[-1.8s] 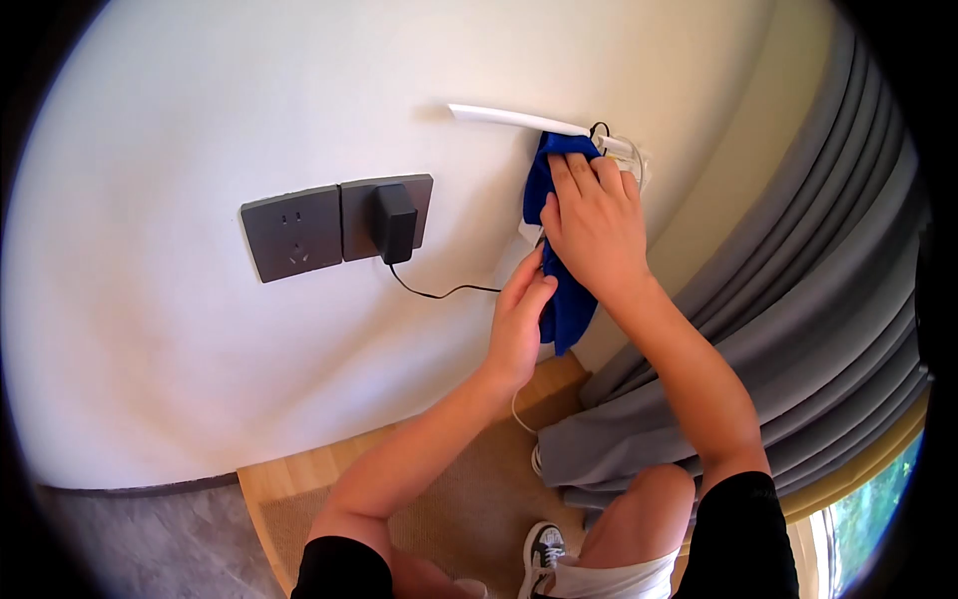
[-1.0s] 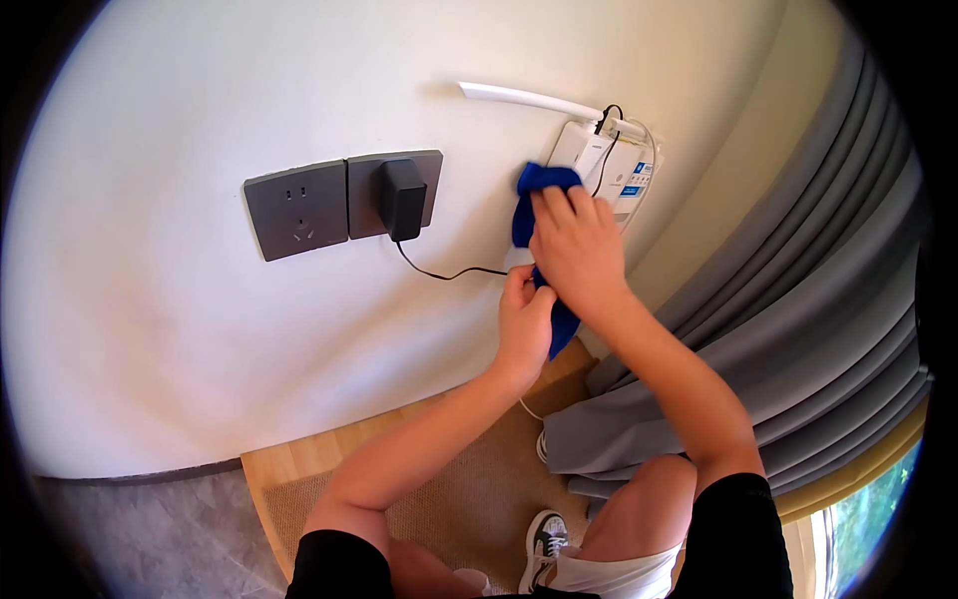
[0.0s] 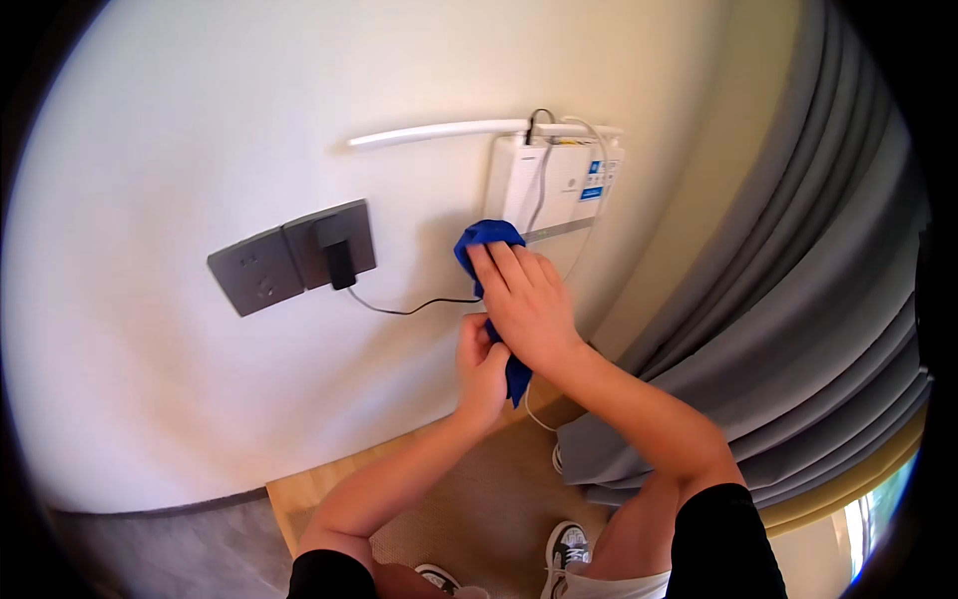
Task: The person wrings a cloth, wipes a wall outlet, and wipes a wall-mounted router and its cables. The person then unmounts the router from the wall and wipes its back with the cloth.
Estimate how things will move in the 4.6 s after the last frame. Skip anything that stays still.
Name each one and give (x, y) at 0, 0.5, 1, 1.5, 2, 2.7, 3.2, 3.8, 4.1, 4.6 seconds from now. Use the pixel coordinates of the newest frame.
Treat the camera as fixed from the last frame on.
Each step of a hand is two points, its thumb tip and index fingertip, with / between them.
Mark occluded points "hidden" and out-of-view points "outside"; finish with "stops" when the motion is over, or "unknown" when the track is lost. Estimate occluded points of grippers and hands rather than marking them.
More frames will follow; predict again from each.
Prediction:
blue cloth: (491, 270) (633, 266) (633, 212) (621, 216) (617, 241) (597, 265) (625, 182) (596, 195) (647, 196) (613, 221)
white network cable: (573, 270) (573, 294) (580, 268) (570, 271) (565, 292) (552, 307) (578, 284) (567, 311) stops
left hand: (507, 339)/(501, 318) (618, 324)/(620, 297) (638, 271)/(638, 243) (624, 271)/(618, 255) (618, 298)/(612, 276) (597, 323)/(588, 301) (598, 285)/(589, 270) (595, 314)/(583, 291) (590, 317)/(583, 291) (587, 312)/(581, 290)
right hand: (502, 293)/(491, 257) (644, 248)/(647, 220) (640, 164)/(624, 149) (624, 170)/(620, 161) (621, 192)/(613, 185) (609, 219)/(603, 214) (619, 189)/(623, 168) (602, 181)/(611, 157) (617, 183)/(625, 158) (616, 175)/(613, 153)

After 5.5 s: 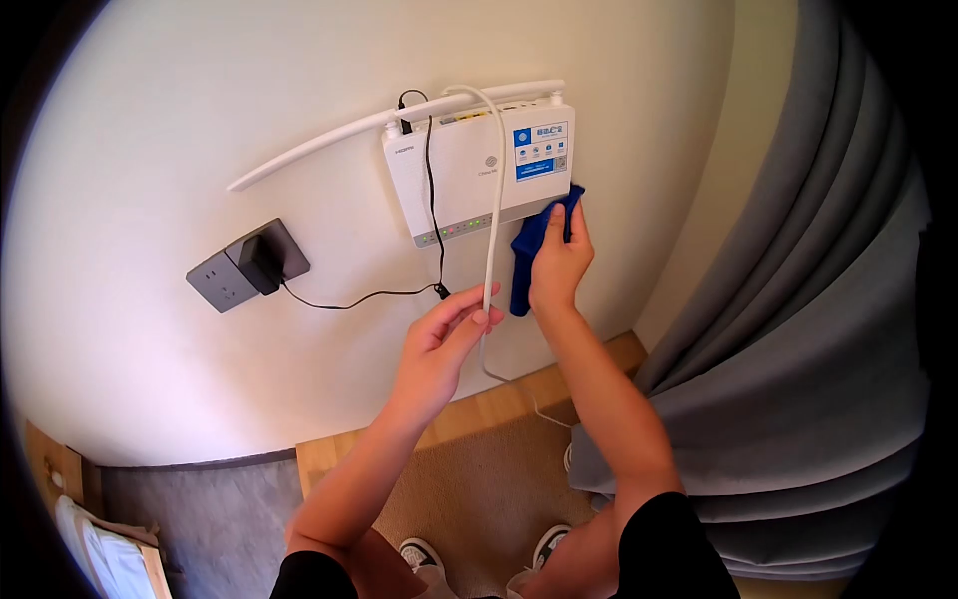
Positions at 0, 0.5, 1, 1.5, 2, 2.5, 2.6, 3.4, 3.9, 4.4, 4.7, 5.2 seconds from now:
blue cloth: (534, 240) (445, 273) (497, 252) (461, 264) (455, 272) (471, 297) (479, 297) (527, 360) (554, 397) (434, 392) (458, 448) (452, 480)
white router with antennas: (482, 168) (482, 168) (482, 168) (482, 168) (482, 168) (488, 213) (500, 217) (485, 396) (466, 417) (429, 433) (431, 435) (416, 413)
white network cable: (486, 311) (475, 313) (481, 303) (472, 302) (461, 310) (395, 449) stops
left hand: (482, 312)/(494, 287) (466, 310)/(481, 287) (479, 310)/(487, 294) (481, 312)/(492, 294) (484, 301)/(490, 281) (389, 201)/(385, 186) (387, 219)/(393, 203) (352, 381)/(381, 381) (366, 377)/(389, 379) (391, 393)/(408, 383) (412, 405)/(422, 393) (357, 392)/(379, 390)
right hand: (560, 202)/(561, 190) (478, 227)/(457, 238) (526, 216)/(507, 214) (500, 219)/(480, 221) (494, 237)/(480, 237) (501, 243)/(487, 232) (507, 248)/(498, 233) (529, 395)/(514, 385) (550, 389)/(542, 384) (453, 433)/(427, 418) (477, 469)/(450, 454) (467, 484)/(451, 466)

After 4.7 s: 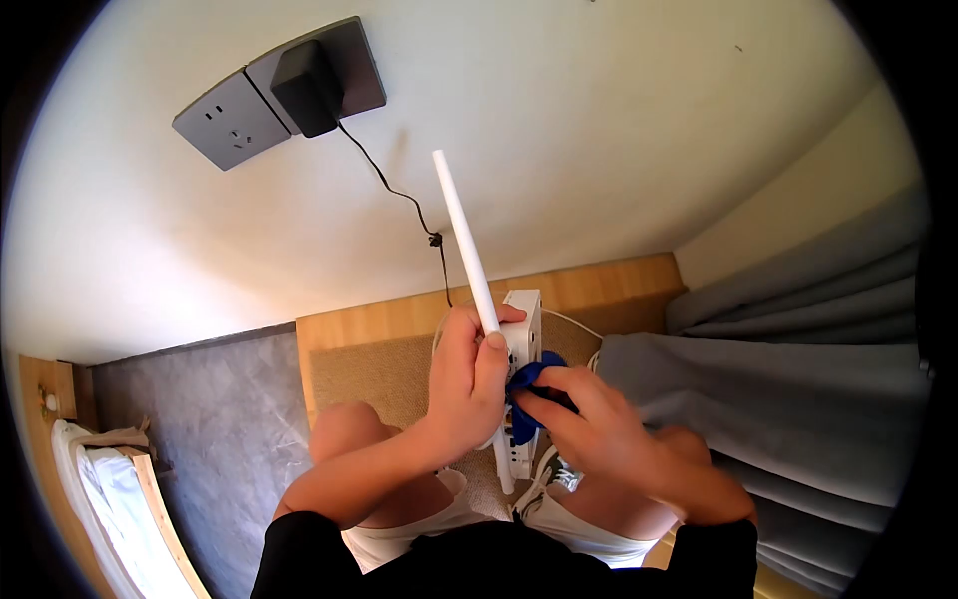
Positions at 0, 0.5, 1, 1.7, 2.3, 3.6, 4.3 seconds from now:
blue cloth: (531, 392) (520, 435) (650, 404) (653, 433) (670, 316) (679, 251) (646, 274)
white router with antennas: (516, 382) (517, 363) (555, 387) (549, 354) (683, 194) (680, 160) (641, 161)
left hand: (490, 331)/(503, 315) (430, 314)/(454, 309) (354, 346)/(405, 358) (331, 342)/(401, 291) (597, 293)/(567, 167) (500, 269)/(480, 129) (538, 250)/(508, 106)
right hand: (546, 422)/(522, 401) (533, 440)/(525, 419) (654, 395)/(651, 356) (629, 414)/(659, 401) (770, 228)/(739, 204) (747, 189)/(723, 172) (748, 186)/(715, 176)

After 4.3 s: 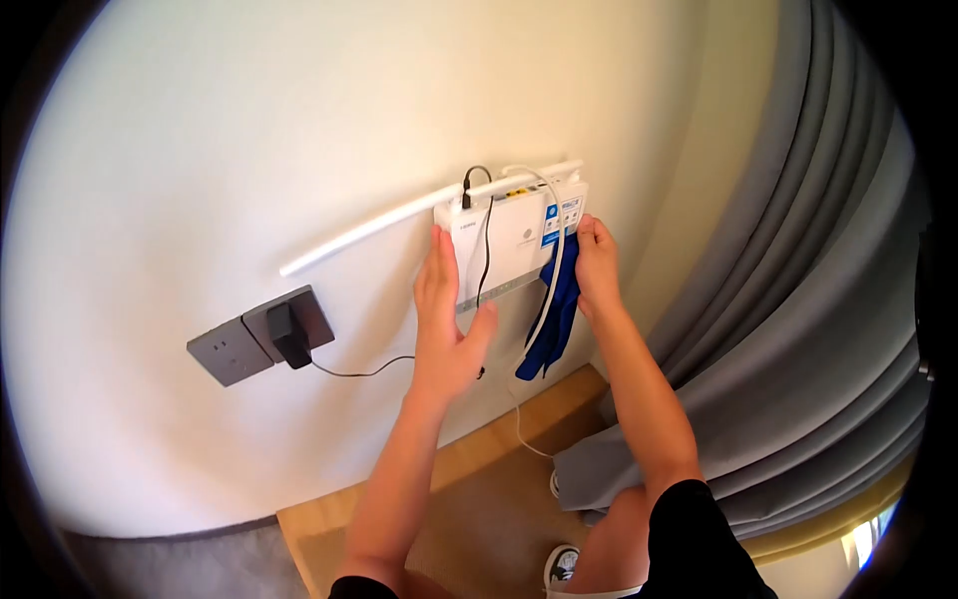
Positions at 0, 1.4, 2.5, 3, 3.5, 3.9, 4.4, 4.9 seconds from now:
left hand: (483, 303)/(443, 231) (448, 272)/(436, 226) (447, 277)/(438, 231) (448, 275)/(432, 233) (445, 274)/(428, 232) (456, 271)/(440, 234) (447, 274)/(434, 233) (446, 273)/(433, 229)

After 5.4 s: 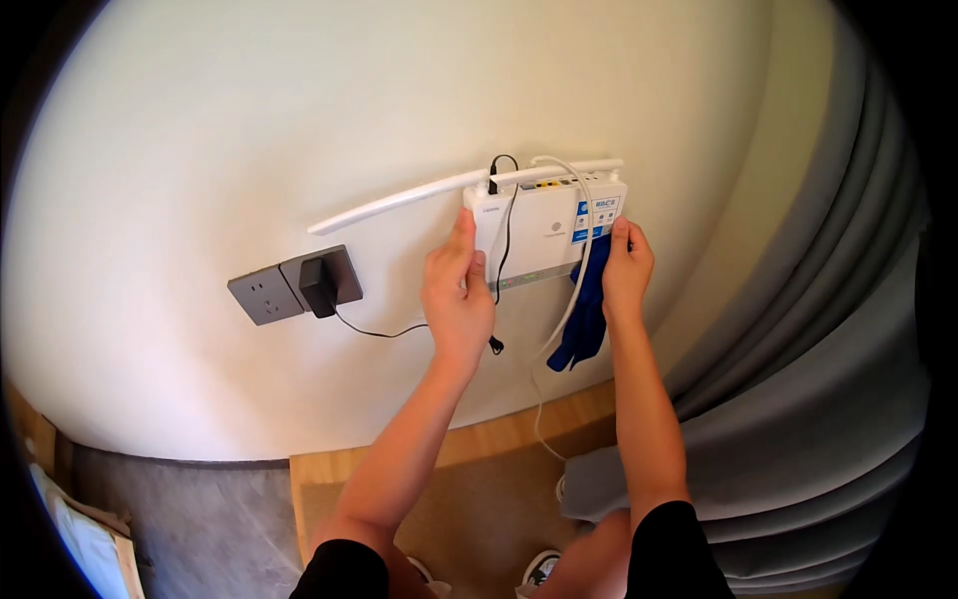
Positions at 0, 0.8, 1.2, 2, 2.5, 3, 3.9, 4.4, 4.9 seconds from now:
blue cloth: (584, 305) (578, 313) (594, 313) (579, 318) (593, 308) (596, 306) (602, 423) hidden hidden
white router with antennas: (545, 231) (546, 231) (545, 234) (541, 232) (540, 231) (543, 231) (555, 327) (551, 340) (561, 339)
left hand: (478, 255)/(468, 215) (476, 260)/(469, 219) (481, 271)/(463, 234) (484, 271)/(463, 224) (485, 272)/(465, 226) (490, 275)/(469, 230) (471, 399)/(463, 369) (465, 410)/(456, 384) (476, 407)/(464, 353)
right hand: (622, 220)/(610, 225) (620, 221)/(606, 228) (624, 229)/(613, 228) (600, 239)/(603, 231) (601, 236)/(604, 228) (602, 233)/(606, 225) (613, 335)/(616, 311) (622, 328)/(619, 306) (653, 339)/(642, 311)

